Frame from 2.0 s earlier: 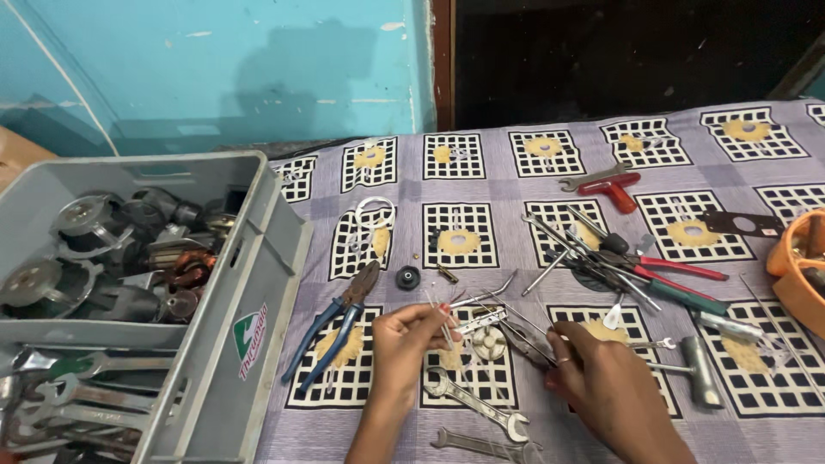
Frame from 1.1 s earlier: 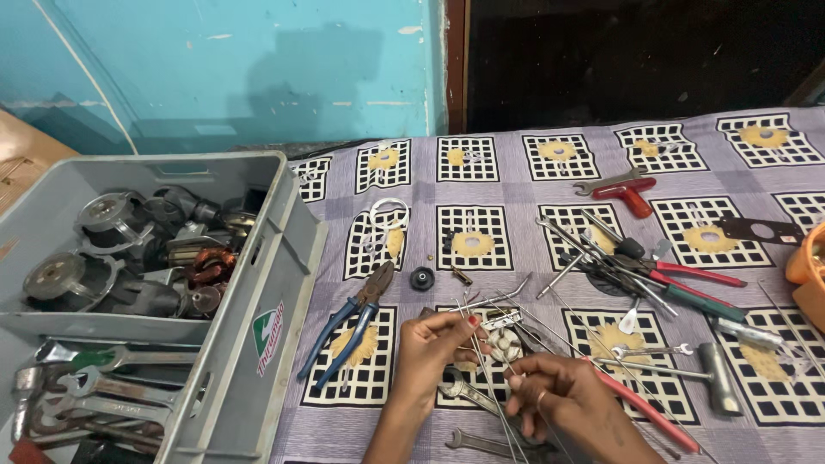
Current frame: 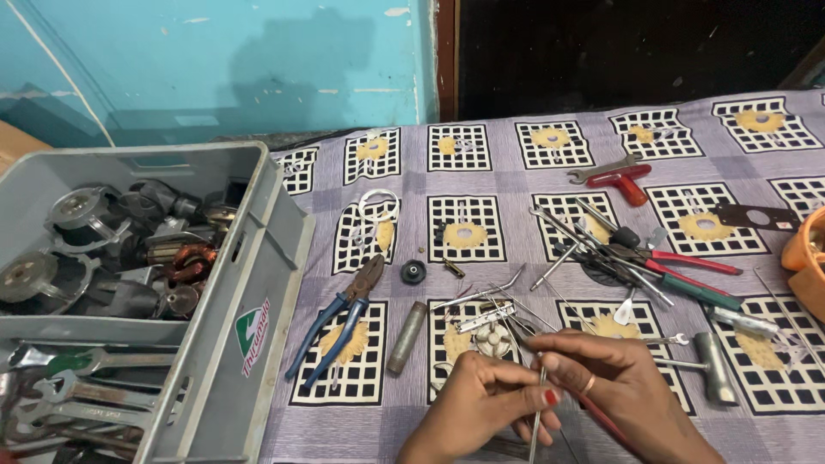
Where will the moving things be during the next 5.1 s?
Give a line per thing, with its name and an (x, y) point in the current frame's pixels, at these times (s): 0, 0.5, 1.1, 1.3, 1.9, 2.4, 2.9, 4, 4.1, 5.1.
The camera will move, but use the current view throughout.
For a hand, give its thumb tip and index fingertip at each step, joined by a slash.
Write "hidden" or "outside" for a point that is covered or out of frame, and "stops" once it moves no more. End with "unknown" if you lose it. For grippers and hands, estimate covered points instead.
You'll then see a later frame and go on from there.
thin metal spoke: (536, 415) (541, 424) (542, 423) (538, 417) (543, 418) (492, 389) (464, 373) (456, 367) (457, 368) (485, 338)
thin metal spoke: (557, 423) (545, 431) (543, 423) (539, 418) (545, 420) (494, 390) (467, 373) (462, 368) (462, 369) (521, 399)
left hand: (548, 393)/(558, 401) (552, 401)/(569, 412) (547, 396)/(574, 410) (544, 388)/(566, 404) (557, 389)/(576, 401) (461, 314)/(483, 311) (413, 293)/(430, 285) (420, 299)/(440, 292) (416, 296)/(435, 288) (453, 308)/(465, 311)
right hand: (555, 365)/(536, 350) (567, 377)/(544, 365) (564, 380)/(550, 361) (570, 376)/(557, 357) (571, 365)/(557, 351) (524, 392)/(496, 419) (501, 409)/(485, 418) (490, 393)/(488, 406) (491, 393)/(488, 399) (514, 359)/(515, 392)

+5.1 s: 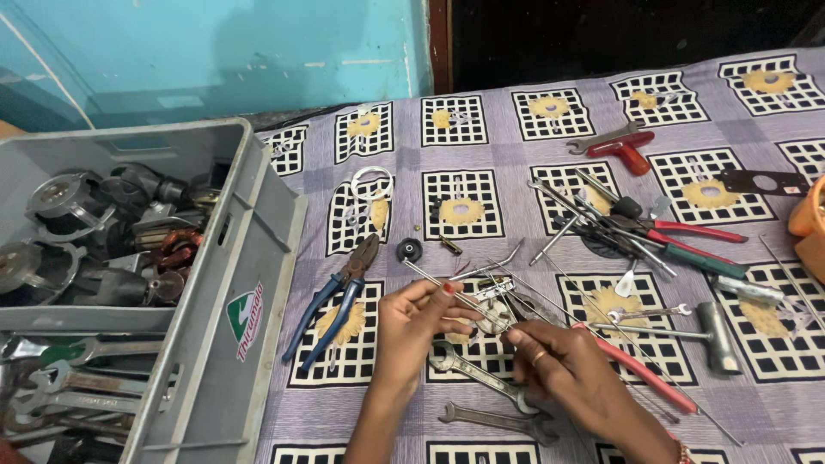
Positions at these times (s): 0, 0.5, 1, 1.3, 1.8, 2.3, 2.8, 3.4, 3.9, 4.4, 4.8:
thin metal spoke: (483, 316) (463, 312) (468, 330) (491, 358) (503, 356) (504, 359) (502, 359) (502, 359) (505, 361) (504, 361) (492, 354)
thin metal spoke: (521, 376) (553, 391) (536, 381) (527, 375) (511, 365) (511, 362) (508, 361) (508, 361) (509, 362) (507, 362) (495, 357)
left hand: (450, 286)/(463, 289) (436, 285)/(450, 284) (440, 289)/(454, 286) (467, 314)/(482, 311) (484, 325)/(495, 318) (480, 322)/(492, 314) (481, 319)/(492, 316) (483, 320)/(493, 317) (480, 318)/(490, 315) (479, 319)/(491, 316) (462, 301)/(469, 301)
right hand: (514, 336)/(516, 369) (601, 281)/(610, 279) (526, 350)/(536, 348) (520, 355)/(521, 354) (502, 365)/(505, 367) (504, 370)/(498, 370) (499, 370)/(499, 366) (501, 368)/(498, 359) (499, 367)/(499, 363) (500, 370)/(500, 372) (500, 374)/(491, 377)

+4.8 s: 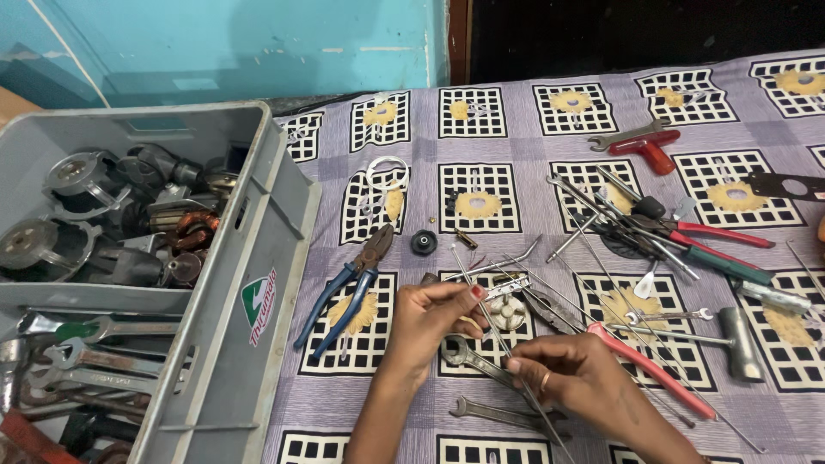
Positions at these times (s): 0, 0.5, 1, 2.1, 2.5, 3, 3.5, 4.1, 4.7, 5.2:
thin metal spoke: (505, 348) (503, 341) (486, 331) (472, 290) (472, 286) (472, 285) (480, 273) (482, 264) stops
thin metal spoke: (508, 351) (505, 344) (489, 334) (476, 291) (476, 288) (475, 287) hidden hidden hidden hidden
left hand: (478, 293)/(484, 293) (453, 278)/(462, 280) (422, 265)/(428, 266) (395, 254)/(407, 251) (397, 254)/(408, 250) (402, 254)/(411, 252) (392, 255)/(395, 245) (370, 244)/(389, 241) (384, 256)/(389, 241) (382, 255)/(387, 243)
right hand: (513, 368)/(503, 371) (517, 364)/(511, 373) (525, 374)/(524, 386) (549, 324)/(543, 334) (558, 317)/(545, 322) (553, 317)/(544, 319) (582, 303)/(577, 291) (603, 293)/(591, 280) (603, 299)/(591, 283) (608, 309)/(584, 282)

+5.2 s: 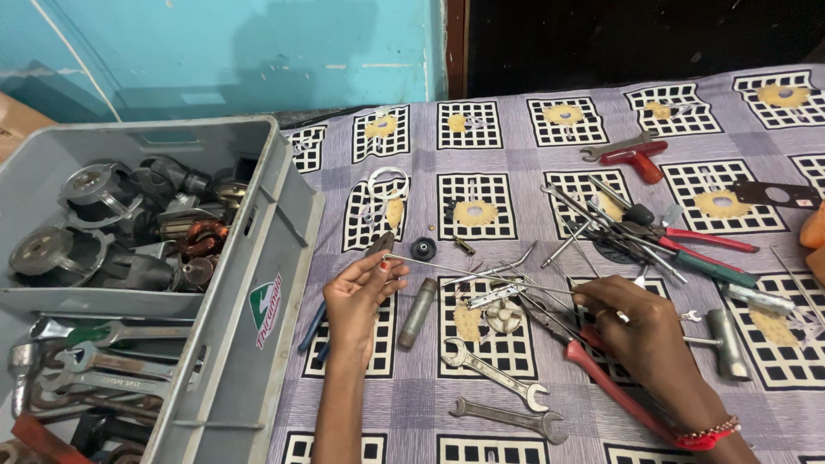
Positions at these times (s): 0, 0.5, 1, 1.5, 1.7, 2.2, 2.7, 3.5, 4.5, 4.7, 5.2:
pliers with pinkish-red handles: (579, 347) (579, 347) (579, 347) (579, 347) (579, 347) (579, 347) (579, 347) (615, 334) (643, 269) (684, 250) (622, 291)
thin metal spoke: (482, 275) (484, 277) (490, 278) (506, 283) (509, 283) (451, 334) (429, 344) (414, 329) (400, 342) (402, 341) (393, 338)
left hand: (385, 264)/(390, 253) (387, 265)/(392, 254) (395, 270)/(397, 255) (404, 273)/(408, 258) (407, 271)/(413, 257) (530, 332)/(541, 314) (519, 341)/(525, 338) (479, 306)/(481, 295) (460, 296)/(461, 283) (465, 297)/(461, 282) (454, 290)/(458, 277)
right hand: (604, 316)/(581, 290) (603, 316)/(581, 290) (598, 309)/(586, 293) (612, 303)/(606, 295) (617, 304)/(610, 293) (574, 337)/(557, 322) (541, 346)/(536, 334) (620, 359)/(625, 356) (661, 315)/(650, 284) (686, 297)/(683, 257) (639, 333)/(620, 293)

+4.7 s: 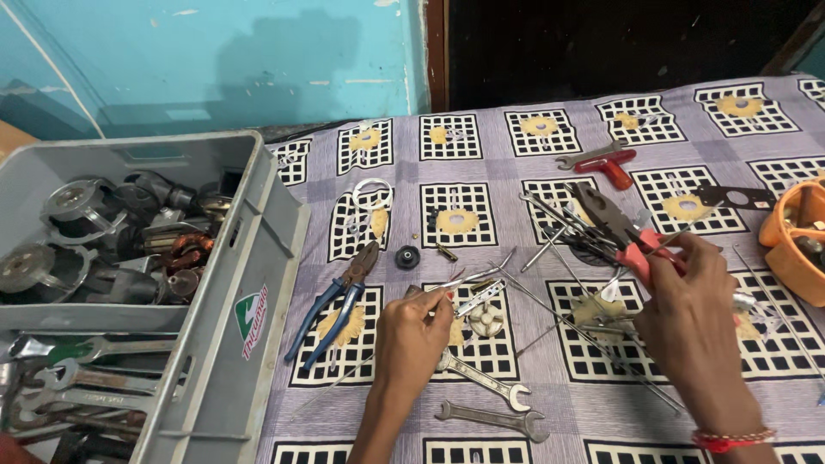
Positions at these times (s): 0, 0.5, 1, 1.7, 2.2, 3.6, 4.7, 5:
pliers with pinkish-red handles: (635, 249) (572, 287) (704, 232) (682, 256) (561, 309) (546, 309) (555, 320) (566, 319)
thin metal spoke: (384, 348) (375, 345) (379, 344) (382, 346) (353, 357) (378, 360) (396, 349) (404, 348)
left hand: (445, 302)/(442, 288) (434, 295)/(437, 283) (440, 297)/(441, 285) (448, 299)/(447, 286) (425, 298)/(428, 287) (452, 307)/(450, 291) (492, 300)/(511, 301) (494, 303)/(498, 299)
right hand: (653, 295)/(648, 257) (609, 331)/(590, 293) (684, 292)/(670, 250) (652, 324)/(633, 306) (564, 364)/(548, 350) (560, 365)/(548, 353) (559, 364)/(540, 346) (573, 364)/(550, 355)

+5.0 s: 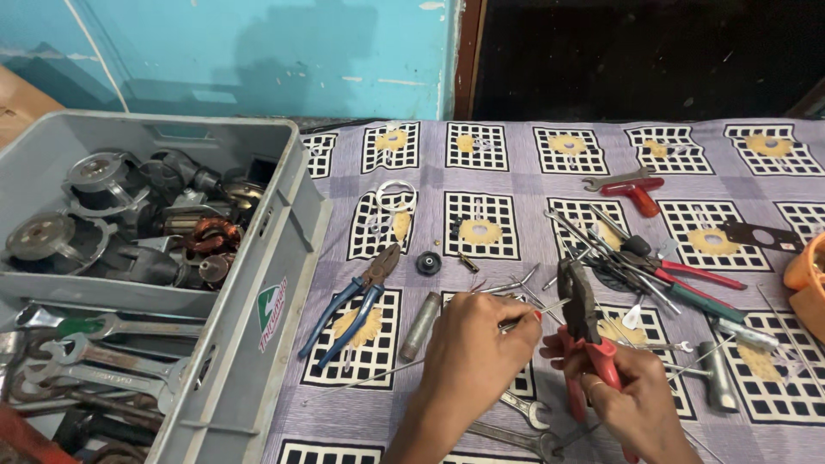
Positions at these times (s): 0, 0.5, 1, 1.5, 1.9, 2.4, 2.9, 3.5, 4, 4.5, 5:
pliers with pinkish-red handles: (589, 342) (589, 344) (588, 341) (588, 341) (588, 340) (599, 355) (604, 365) (601, 362) (616, 367) (643, 408) (609, 378)
thin metal spoke: (436, 357) (437, 354) (440, 351) (442, 351) (441, 348) (442, 356) (448, 369) (447, 369) (458, 377) (486, 410) (473, 388)
left hand: (533, 320)/(536, 316) (534, 316)/(539, 317) (535, 317)/(539, 313) (537, 316)/(538, 310) (536, 311)/(536, 308) (550, 325)/(554, 324) (563, 335)/(567, 338) (563, 332)/(563, 335) (572, 343)/(573, 349) (624, 389)/(627, 391) (580, 361)/(579, 367)
right hand: (595, 388)/(572, 376) (598, 389)/(569, 374) (600, 388)/(572, 373) (592, 381)/(570, 368) (592, 381)/(570, 371) (566, 378)/(596, 342) (603, 403)/(584, 375) (599, 407)/(581, 367) (623, 422)/(603, 375) (633, 446)/(612, 396) (612, 420)/(586, 393)

